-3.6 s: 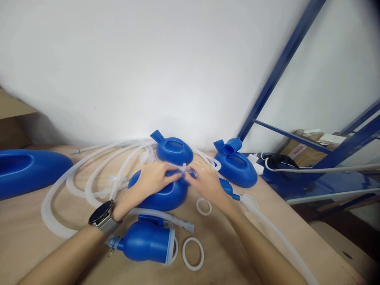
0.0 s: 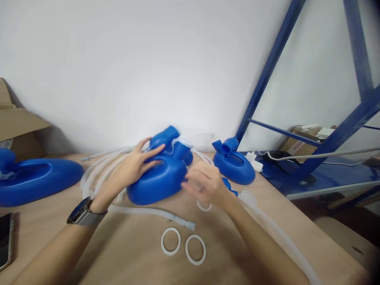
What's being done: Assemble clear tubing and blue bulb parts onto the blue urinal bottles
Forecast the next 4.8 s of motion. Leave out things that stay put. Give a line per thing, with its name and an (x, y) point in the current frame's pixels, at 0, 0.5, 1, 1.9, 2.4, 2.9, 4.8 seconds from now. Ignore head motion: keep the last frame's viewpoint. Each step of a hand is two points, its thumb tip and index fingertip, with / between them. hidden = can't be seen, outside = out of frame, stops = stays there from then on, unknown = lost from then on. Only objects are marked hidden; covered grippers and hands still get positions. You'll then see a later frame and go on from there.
blue urinal bottle: (157, 180) (114, 173) (78, 168) (107, 172) (105, 171) hidden (111, 170)
blue bulb cup with handle: (163, 140) (121, 131) (75, 122) (109, 148) hidden hidden (111, 148)
clear tube with cap: (128, 211) (107, 132) (91, 71) (93, 89) (90, 90) hidden (95, 92)
blue urinal bottle: (175, 153) (175, 153) (175, 153) (175, 153) (175, 153) (175, 153) (110, 244)
clear tube with cap: (104, 174) (140, 197) (161, 169) (161, 200) (160, 201) (162, 201) (169, 199)
right hand: (180, 182)/(179, 179) (178, 199)/(166, 194) (210, 164)/(205, 157) (196, 181)/(189, 177) (196, 184)/(188, 175) (197, 184)/(190, 175) (185, 198)/(177, 195)

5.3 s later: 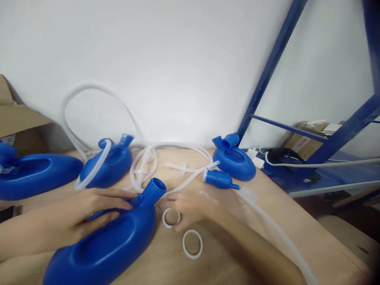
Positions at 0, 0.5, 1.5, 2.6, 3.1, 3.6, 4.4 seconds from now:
blue urinal bottle: (107, 244) (130, 227) (133, 215) stops
white sealing ring: (173, 211) (178, 186) (176, 185) (177, 185) (177, 185) (177, 182) (179, 184)
left hand: (111, 213)/(131, 205) (146, 208)/(153, 186) (150, 205)/(156, 182) (150, 206)/(156, 183) (151, 207)/(156, 184) (152, 203)/(157, 182) (149, 201)/(153, 177)

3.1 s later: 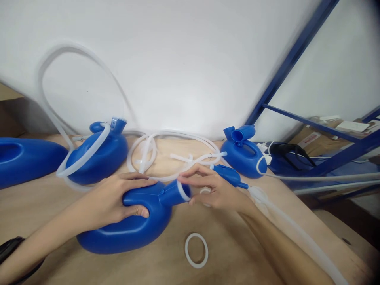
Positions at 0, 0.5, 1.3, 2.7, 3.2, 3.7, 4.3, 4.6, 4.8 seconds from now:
blue urinal bottle: (128, 220) (128, 222) (126, 223) (129, 230) (129, 230) (123, 222) (125, 219) stops
blue bulb cup with handle: (229, 176) (229, 176) (220, 175) (221, 177) (218, 177) stops
white sealing ring: (184, 190) (183, 184) (185, 185) (188, 194) (188, 194) (179, 191) (177, 188) stops
white sealing ring: (197, 250) (197, 250) (197, 250) (168, 187) (159, 177) (154, 178) hidden hidden hidden
left hand: (149, 210)/(156, 181) (151, 207)/(157, 179) (147, 205)/(152, 174) (167, 194)/(175, 164) (165, 184)/(162, 157) (160, 179)/(160, 169) (158, 179)/(160, 180) stops
right hand: (187, 206)/(175, 179) (178, 197)/(176, 173) (219, 185)/(211, 166) (216, 161)/(214, 154) (215, 188)/(206, 166) (217, 192)/(206, 166) (216, 192)/(202, 165) stops

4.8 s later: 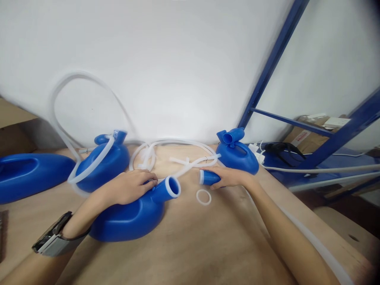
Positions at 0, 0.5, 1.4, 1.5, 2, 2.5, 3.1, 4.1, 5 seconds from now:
blue urinal bottle: (128, 215) (128, 215) (126, 215) (126, 215) (98, 217) (86, 221) stops
blue bulb cup with handle: (213, 177) (213, 176) (216, 147) (218, 148) (219, 143) (224, 141) (216, 145) (216, 153) (229, 148)
clear tube with cap: (179, 172) (179, 172) (179, 172) (179, 172) (179, 172) (184, 174) (181, 183) (174, 187) (183, 161)
white sealing ring: (173, 187) (173, 186) (173, 187) (173, 187) (147, 172) (143, 174) stops
left hand: (156, 179)/(158, 183) (155, 178)/(155, 182) (153, 184)/(154, 173) (152, 198)/(156, 177) (123, 191)/(131, 166) (175, 179)/(180, 173) (184, 163)/(180, 161) (197, 186)/(192, 182) (192, 165)/(188, 161)
right hand: (211, 190)/(199, 167) (212, 187)/(200, 165) (215, 155)/(227, 131) (214, 154)/(227, 133) (217, 147)/(229, 125) (223, 139)/(231, 128) (217, 143)/(224, 132) (211, 152)/(219, 136) (233, 136)/(230, 135)

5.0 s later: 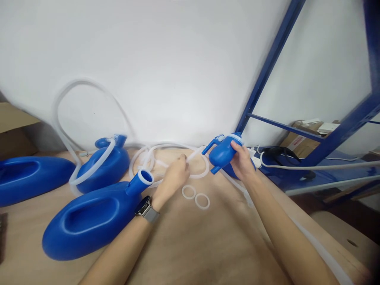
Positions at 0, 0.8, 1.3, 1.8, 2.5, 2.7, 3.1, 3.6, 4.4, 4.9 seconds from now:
blue urinal bottle: (93, 219) (93, 219) (93, 219) (93, 219) (93, 219) (93, 219) (93, 219) (107, 216) (126, 212) (129, 211)
blue bulb cup with handle: (224, 152) (226, 153) (220, 189) (223, 188) (216, 185) stops
clear tube with cap: (181, 165) (185, 168) (192, 148) (196, 169) (186, 161) (187, 156) (192, 157) (179, 152) (176, 145) (179, 145)
white sealing ring: (145, 177) (145, 177) (145, 177) (145, 177) (145, 177) (145, 177) (145, 177) (156, 177) (172, 178) hidden
left hand: (190, 169)/(187, 164) (192, 173)/(189, 169) (191, 152)/(194, 146) (197, 170)/(198, 169) (175, 172)/(183, 156) (171, 166)/(175, 153) (184, 182)/(182, 174) unknown
right hand: (229, 140)/(226, 140) (233, 140)/(226, 130) (214, 179)/(206, 170) (215, 177)/(208, 172) (195, 169)/(195, 174) (206, 155)/(207, 165) (208, 152)/(214, 156) (189, 150)/(187, 151) (180, 166)/(181, 165) (174, 185)/(167, 165)

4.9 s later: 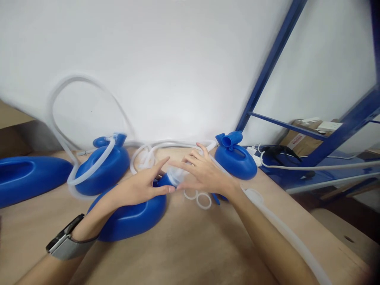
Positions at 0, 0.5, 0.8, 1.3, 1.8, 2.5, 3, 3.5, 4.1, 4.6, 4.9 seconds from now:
blue urinal bottle: (131, 214) (131, 212) (128, 210) (128, 214) (127, 215) (128, 223) (133, 237) (134, 237) (133, 236) (124, 230) (127, 228)
left hand: (173, 187)/(169, 160) (165, 188)/(167, 170) (155, 193)/(151, 180) (154, 197)/(158, 182) (154, 196)/(157, 183) (157, 196)/(158, 183) (158, 196)/(157, 191) (160, 197)/(156, 189) (159, 196)/(156, 187) (159, 205)/(160, 185) (160, 194)/(159, 187)
right hand: (176, 185)/(169, 165) (170, 190)/(169, 170) (169, 192)/(170, 171) (158, 206)/(166, 174) (163, 209)/(167, 174) (159, 187)/(168, 175) (162, 180)/(170, 179) (162, 177)/(171, 179) (157, 194)/(166, 168) (166, 195)/(165, 162) (160, 201)/(164, 166)

